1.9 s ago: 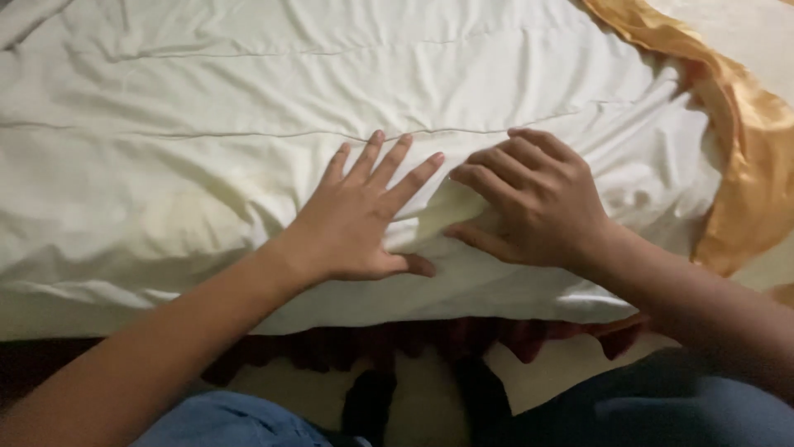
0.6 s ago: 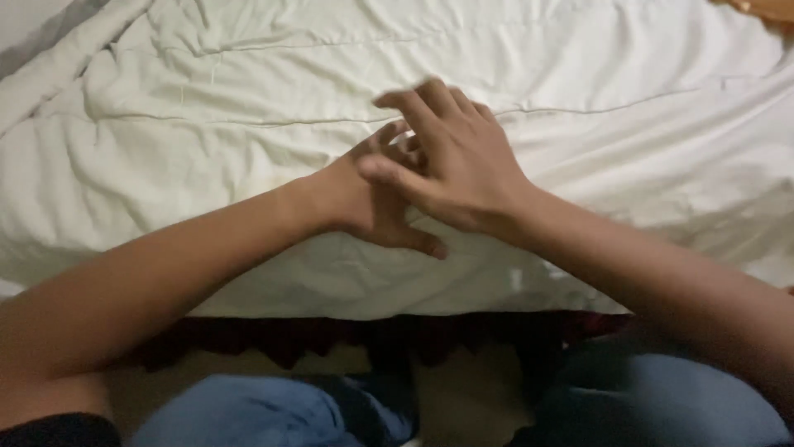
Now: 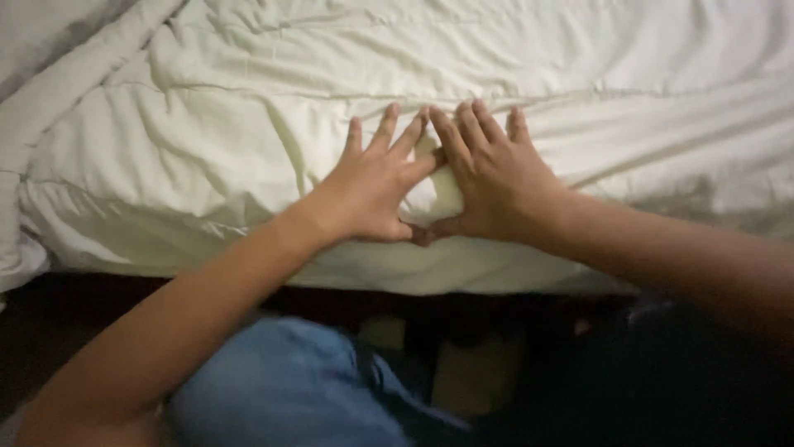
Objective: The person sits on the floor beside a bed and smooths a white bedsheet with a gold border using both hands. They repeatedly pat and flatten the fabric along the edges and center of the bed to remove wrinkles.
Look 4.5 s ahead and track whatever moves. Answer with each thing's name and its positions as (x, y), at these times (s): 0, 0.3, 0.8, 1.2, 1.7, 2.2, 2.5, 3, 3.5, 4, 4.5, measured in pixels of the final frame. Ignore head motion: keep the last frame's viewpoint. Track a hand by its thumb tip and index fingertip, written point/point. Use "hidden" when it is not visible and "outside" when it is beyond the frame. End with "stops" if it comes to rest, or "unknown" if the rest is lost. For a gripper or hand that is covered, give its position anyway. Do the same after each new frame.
white quilted bedsheet: (434, 75) (439, 90) (447, 76) (410, 61) (410, 64) (414, 64) (396, 62) (394, 70) (379, 75) (385, 75) (380, 83)
left hand: (424, 247)/(450, 144) (410, 234)/(440, 146) (401, 236)/(422, 152) (392, 257)/(423, 146) (365, 239)/(354, 134) (357, 230)/(347, 142) (344, 212)/(357, 155) (347, 230)/(357, 157) (259, 214)/(312, 160) (261, 231)/(268, 134) (253, 230)/(227, 132)
right hand: (420, 247)/(437, 106) (424, 241)/(444, 118) (428, 237)/(436, 109) (424, 239)/(434, 124) (381, 239)/(415, 111) (366, 222)/(406, 121) (367, 195)/(400, 124) (368, 191)/(380, 164) (346, 209)/(338, 166) (336, 225)/(323, 147) (350, 207)/(329, 170)

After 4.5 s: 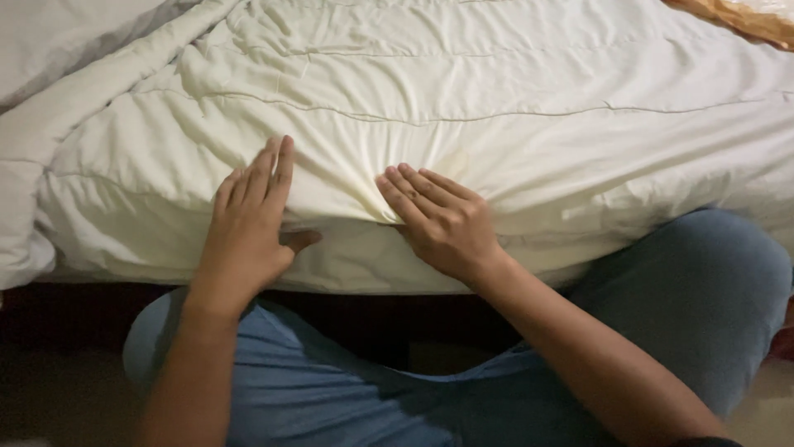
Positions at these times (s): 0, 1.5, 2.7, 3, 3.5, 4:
white quilted bedsheet: (428, 106) (399, 112) (394, 95) (388, 104) stops
left hand: (296, 233)/(289, 140) (212, 240)/(238, 176) (176, 241)/(169, 157) (161, 240)/(174, 161) (147, 246)/(127, 141) (133, 245)/(106, 157)
right hand: (392, 213)/(379, 177) (314, 232)/(280, 173) (229, 203)/(207, 153) (228, 207)/(206, 161) (177, 255)/(148, 167) (163, 210)/(123, 158)

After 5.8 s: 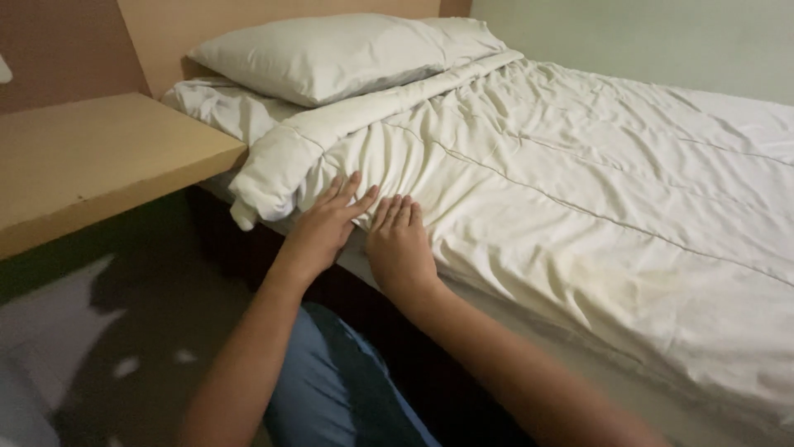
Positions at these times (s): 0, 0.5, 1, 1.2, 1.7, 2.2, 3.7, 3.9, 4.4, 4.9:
white quilted bedsheet: (583, 205) (591, 202) (590, 206) (590, 207) (584, 202) (590, 207) (596, 211) (606, 211) (627, 208) (661, 218)
left hand: (350, 223)/(380, 189) (364, 239)/(377, 166) (367, 224)/(367, 165) (365, 228)/(366, 167) (361, 229)/(365, 165) (343, 217)/(314, 152) (366, 199)/(373, 177) (373, 229)/(376, 183) (415, 258)/(429, 201) (524, 279)/(557, 208)
right hand: (384, 230)/(390, 192) (365, 249)/(393, 166) (375, 238)/(400, 170) (381, 218)/(402, 176) (373, 228)/(398, 173) (374, 236)/(397, 174) (387, 218)/(398, 179) (381, 227)/(402, 180) (435, 249)/(460, 177) (535, 265)/(565, 209)

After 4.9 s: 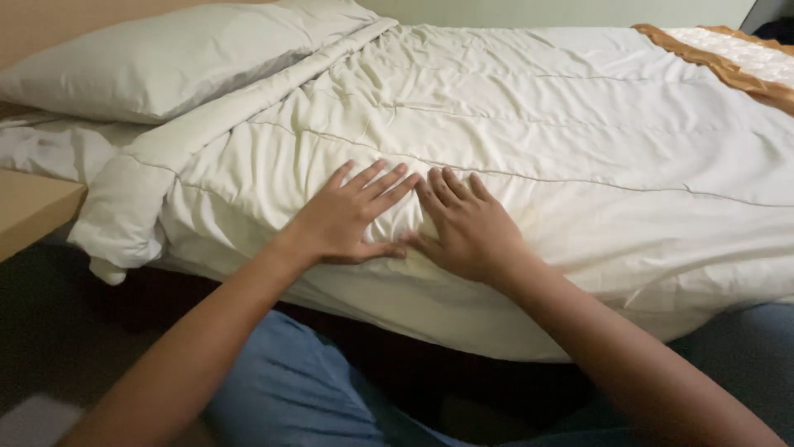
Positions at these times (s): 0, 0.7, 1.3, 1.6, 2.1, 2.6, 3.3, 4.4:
white quilted bedsheet: (502, 164) (508, 160) (505, 160) (507, 161) (506, 164) (510, 162) (506, 163) (529, 160)
left hand: (402, 252)/(414, 176) (401, 232)/(416, 194) (385, 270)/(394, 192) (385, 266)/(391, 194) (393, 287)/(417, 231) (395, 303)/(423, 261) (415, 315)/(422, 271) (489, 251)/(494, 207)
right hand: (408, 236)/(425, 174) (417, 230)/(421, 196) (416, 258)/(434, 185) (418, 251)/(435, 192) (412, 279)/(418, 199) (416, 301)/(414, 206) (409, 303)/(415, 222) (564, 257)/(558, 217)

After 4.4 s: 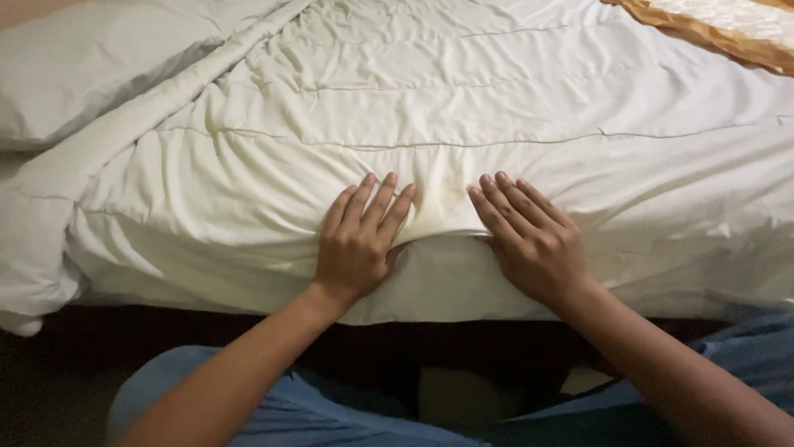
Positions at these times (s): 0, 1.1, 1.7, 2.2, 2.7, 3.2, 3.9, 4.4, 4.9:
white quilted bedsheet: (440, 130) (455, 124) (453, 125) (423, 124) (419, 125) (416, 123) (442, 120) (428, 124) (478, 126)
left hand: (414, 231)/(412, 184) (435, 230)/(438, 175) (441, 233)/(450, 188) (489, 234)/(488, 172) (498, 241)/(508, 184) (512, 254)/(524, 180) (582, 256)/(607, 192) (627, 249)/(654, 185) (714, 233)/(764, 178)
right hand: (487, 227)/(475, 187) (484, 222)/(500, 168) (499, 224)/(499, 186) (534, 217)/(529, 177) (548, 234)/(549, 187) (609, 212)/(609, 171) (757, 216)/outside (730, 225)/outside (739, 225)/(782, 174)

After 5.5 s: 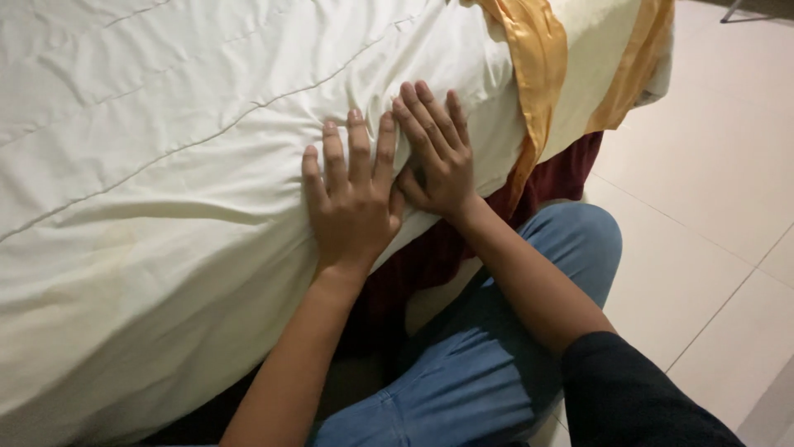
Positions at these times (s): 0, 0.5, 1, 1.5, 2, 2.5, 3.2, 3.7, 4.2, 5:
white quilted bedsheet: (167, 137) (148, 146) (142, 139) (136, 126) (126, 136) (114, 145) (3, 193) (2, 204) (30, 218) outside
left hand: (387, 176)/(383, 113) (388, 161)/(397, 119) (442, 177)/(432, 122) (433, 142)/(448, 100) (436, 139)/(448, 92) (437, 148)/(441, 101) (219, 304)/(170, 214) (59, 328)/(38, 283) (57, 328)/(48, 319) (28, 318)/(24, 312)
right hand: (409, 154)/(402, 98) (425, 125)/(408, 98) (474, 118)/(465, 78) (476, 91)/(464, 77) (458, 123)/(478, 71) (482, 109)/(470, 95) (269, 252)/(245, 167) (199, 265)/(161, 213) (216, 247)/(193, 243) (205, 247)/(199, 236)

